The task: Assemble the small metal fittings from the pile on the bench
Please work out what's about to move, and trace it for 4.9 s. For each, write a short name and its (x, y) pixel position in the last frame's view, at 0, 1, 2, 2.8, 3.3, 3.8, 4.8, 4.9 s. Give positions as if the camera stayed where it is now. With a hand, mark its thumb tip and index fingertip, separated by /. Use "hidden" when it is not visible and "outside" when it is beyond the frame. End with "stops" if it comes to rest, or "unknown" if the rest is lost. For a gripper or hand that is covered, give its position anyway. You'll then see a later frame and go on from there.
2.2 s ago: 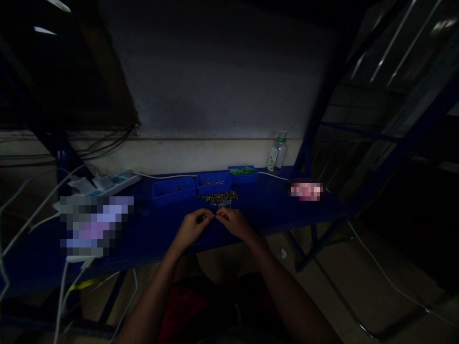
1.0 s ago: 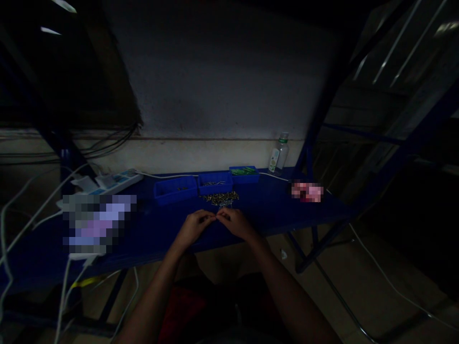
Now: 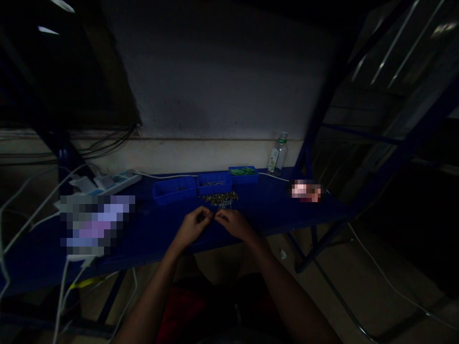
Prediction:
left hand: (212, 216)/(213, 216) (212, 216)/(214, 217) (212, 216)/(213, 217) (213, 217)/(215, 218) (207, 188)/(206, 186) (204, 199)/(204, 199) (214, 215)/(215, 210) (214, 214)/(215, 211)
right hand: (217, 218)/(215, 219) (220, 213)/(217, 214) stops

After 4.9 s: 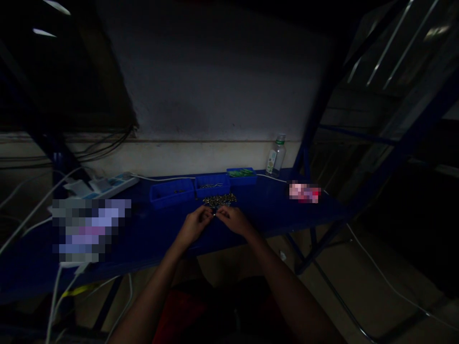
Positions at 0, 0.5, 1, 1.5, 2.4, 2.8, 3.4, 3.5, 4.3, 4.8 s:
left hand: (212, 217)/(213, 214) (214, 218)/(215, 215) (213, 217)/(215, 219) (215, 217)/(215, 221) (215, 218)/(216, 222) (216, 219)/(218, 222) (213, 216)/(215, 216) stops

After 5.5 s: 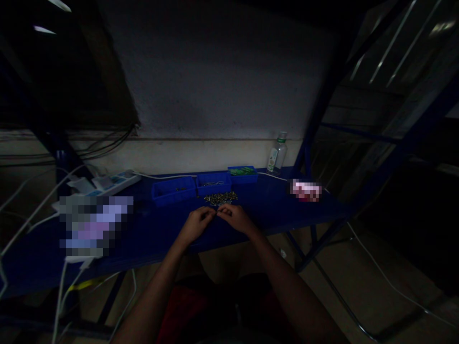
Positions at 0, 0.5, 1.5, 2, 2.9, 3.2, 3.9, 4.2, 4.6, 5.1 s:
left hand: (215, 213)/(217, 214) (214, 214)/(217, 214) (215, 215)/(217, 216) (215, 215)/(216, 215) (183, 183)/(180, 178) (204, 201)/(203, 198) (213, 212)/(213, 215) (213, 214)/(212, 217) (215, 218)/(214, 219) (214, 219)/(216, 218)

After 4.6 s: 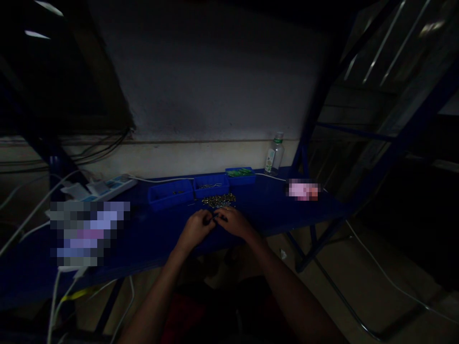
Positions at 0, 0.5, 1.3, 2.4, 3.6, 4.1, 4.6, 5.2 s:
small metal fitting: (214, 218) (215, 218) (202, 223) (210, 218) (214, 216) stops
left hand: (213, 221)/(212, 222) (212, 222)/(214, 221) (203, 227)/(202, 227) (209, 220)/(208, 220) (212, 220)/(215, 217) (212, 218)/(215, 218) stops
right hand: (217, 219)/(214, 214) (219, 217)/(216, 217) (222, 214)/(225, 215) (215, 221)/(214, 215) (217, 217)/(215, 219) (216, 218)/(215, 220) (217, 215)/(215, 215) (217, 216)/(215, 216)

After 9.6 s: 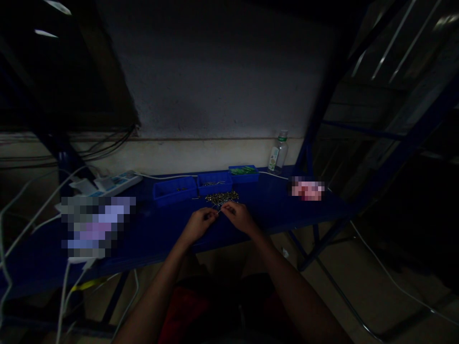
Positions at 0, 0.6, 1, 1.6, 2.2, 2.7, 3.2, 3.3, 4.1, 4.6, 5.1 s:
right hand: (223, 210)/(221, 210) (222, 217)/(222, 219) (221, 217)/(222, 219) (221, 217)/(222, 219) (221, 217)/(222, 219) (222, 213)/(220, 214) (224, 212)/(222, 213) (224, 212)/(223, 213) (221, 216)/(221, 218) (224, 211)/(222, 212) (224, 210)/(223, 212)

